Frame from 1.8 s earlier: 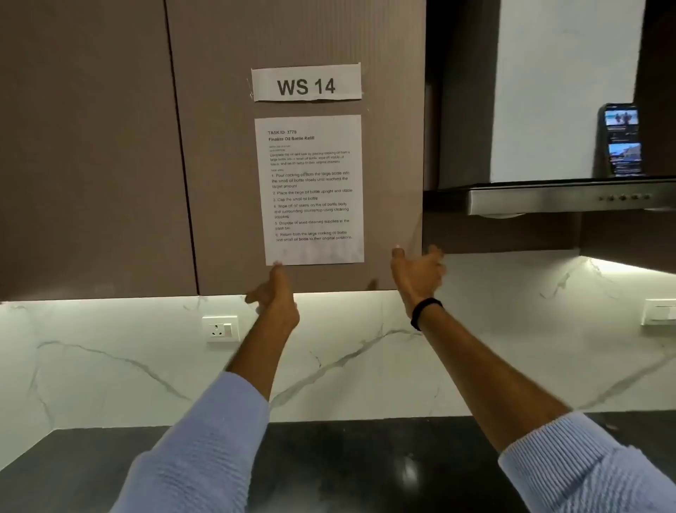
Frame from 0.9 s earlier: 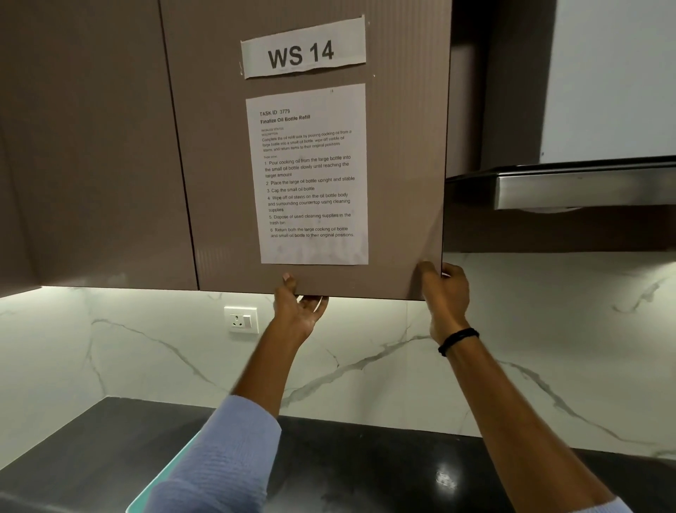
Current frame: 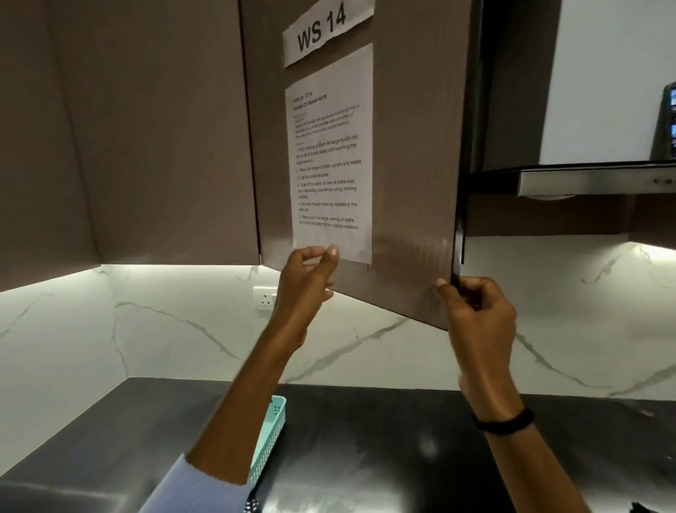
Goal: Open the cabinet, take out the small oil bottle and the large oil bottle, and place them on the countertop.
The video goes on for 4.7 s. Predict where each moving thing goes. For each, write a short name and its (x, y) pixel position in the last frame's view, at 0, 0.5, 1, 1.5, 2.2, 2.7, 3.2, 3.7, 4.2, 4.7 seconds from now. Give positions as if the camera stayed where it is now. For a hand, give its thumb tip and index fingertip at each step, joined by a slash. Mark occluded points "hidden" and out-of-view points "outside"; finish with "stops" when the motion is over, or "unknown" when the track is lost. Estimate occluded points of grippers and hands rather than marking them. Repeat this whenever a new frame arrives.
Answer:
brown cabinet door with paper signs: (338, 127) (233, 111) (170, 108) (156, 118) (248, 185) stops
left hand: (333, 247)/(324, 249) (203, 238)/(178, 214) (20, 244)/outside outside (223, 235)/(206, 208) (356, 222)/(346, 213) (373, 217)/(369, 216) (374, 221)/(375, 218) (380, 223)/(377, 221) (382, 230)/(377, 221)
right hand: (439, 281)/(449, 283) (184, 362)/(219, 332) (22, 378)/(69, 333) (43, 372)/(52, 316) (256, 282)/(261, 254) (389, 226)/(393, 218) (386, 222)/(394, 214) (383, 222)/(382, 217) (379, 224)/(382, 216) (383, 233)/(382, 220)

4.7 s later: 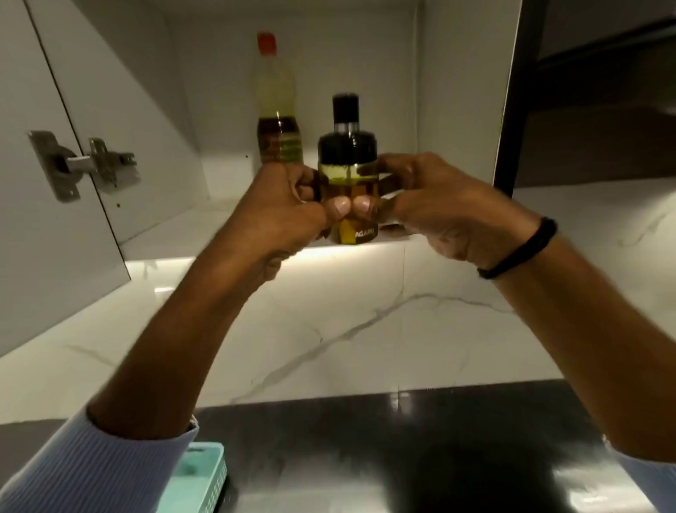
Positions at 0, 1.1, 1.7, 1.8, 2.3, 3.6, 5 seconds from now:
small glass oil bottle: (351, 198) outside outside stops
large plastic oil bottle: (277, 122) (277, 122) (277, 122) (277, 122) (277, 122) (277, 122) (257, 119)
black bottle cap: (346, 132) (393, 508) outside stops
red bottle cap: (267, 43) (267, 43) (267, 43) (267, 43) (267, 43) (267, 43) outside
left hand: (351, 202)/(337, 181) outside/(380, 511) outside outside outside (268, 141)/(260, 148) (255, 181)/(243, 148)
right hand: (353, 210)/(349, 179) outside/(396, 497) outside outside outside (291, 163)/(313, 149) (259, 170)/(268, 146)

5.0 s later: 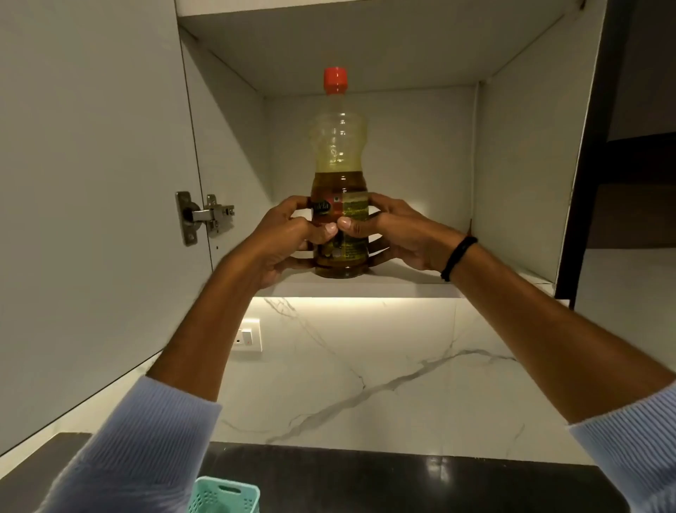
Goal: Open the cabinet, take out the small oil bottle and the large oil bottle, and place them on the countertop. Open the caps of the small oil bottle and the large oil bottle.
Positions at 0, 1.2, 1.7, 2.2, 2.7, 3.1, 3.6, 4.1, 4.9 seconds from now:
large plastic oil bottle: (339, 182) outside outside outside stops
red bottle cap: (335, 78) (334, 436) outside outside stops
left hand: (334, 234)/(324, 205) outside outside outside outside outside outside outside outside
right hand: (340, 225)/(344, 203) outside/(352, 509) outside outside outside outside outside outside outside

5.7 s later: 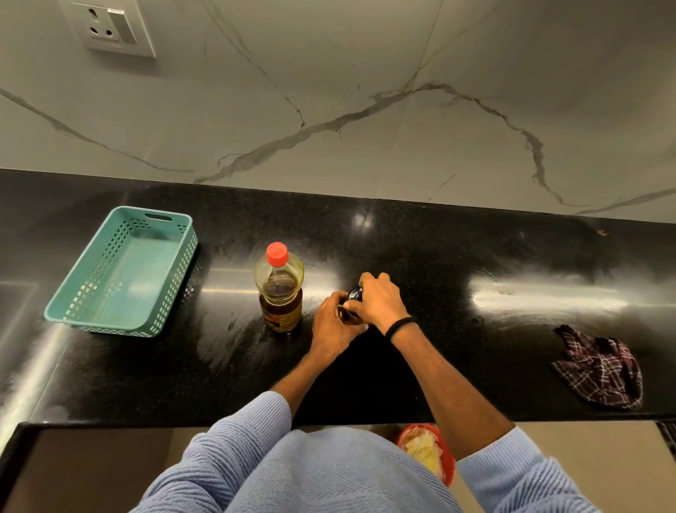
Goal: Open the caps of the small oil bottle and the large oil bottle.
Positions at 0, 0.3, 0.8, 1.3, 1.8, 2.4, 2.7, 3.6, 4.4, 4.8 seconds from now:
black bottle cap: (356, 295) (354, 297) (353, 299) (356, 296) (353, 298) (355, 297) (356, 296) (392, 303) (391, 341) (397, 349)
left hand: (370, 328)/(355, 302) (368, 327)/(356, 303) (370, 328)/(354, 301) (369, 327)/(354, 302) (371, 327)/(354, 299) (370, 327)/(355, 302) (368, 327)/(355, 303) (368, 329)/(351, 299) (369, 331)/(348, 294) (327, 311)/(307, 289)
right hand: (344, 306)/(360, 285) (347, 314)/(356, 289) (349, 315)/(350, 287) (343, 312)/(360, 286) (347, 319)/(353, 283) (349, 316)/(355, 285) (348, 310)/(354, 287) (388, 319)/(389, 288) (386, 362)/(394, 327) (339, 286)/(347, 256)

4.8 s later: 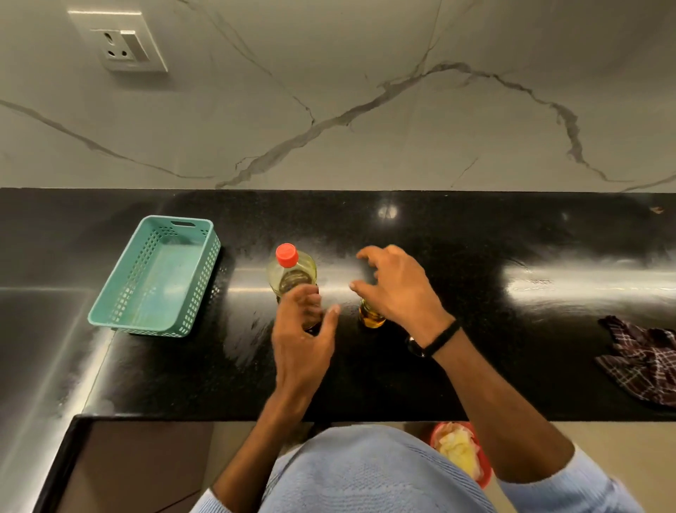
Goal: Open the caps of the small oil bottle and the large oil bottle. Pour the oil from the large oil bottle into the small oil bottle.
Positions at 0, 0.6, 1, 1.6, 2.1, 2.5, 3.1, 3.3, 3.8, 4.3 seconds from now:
small glass oil bottle: (372, 314) (372, 314) (372, 314) (372, 314) (372, 314) (372, 314) (372, 314) (376, 309) (377, 304) (391, 278)
large plastic oil bottle: (295, 285) (294, 286) (295, 287) (294, 287) (294, 286) (298, 287) (296, 287) (296, 288) (296, 286) (300, 244)
red bottle cap: (286, 254) (286, 250) (288, 253) (286, 251) (288, 247) (339, 341) (356, 367) stops
left hand: (338, 310)/(317, 289) (311, 279)/(274, 253) (312, 279)/(276, 254) (309, 280)/(277, 256) (312, 278)/(276, 254) (317, 303)/(269, 266) (323, 292)/(282, 268) (328, 286)/(284, 264) (324, 283)/(292, 265) (328, 258)/(304, 222)
right hand: (350, 284)/(359, 253) (271, 260)/(289, 243) (277, 259)/(275, 239) (278, 265)/(267, 239) (289, 258)/(275, 243) (334, 350)/(329, 336) (356, 347)/(369, 332) (358, 329)/(395, 305) (354, 315)/(380, 296) (366, 300)/(385, 268)

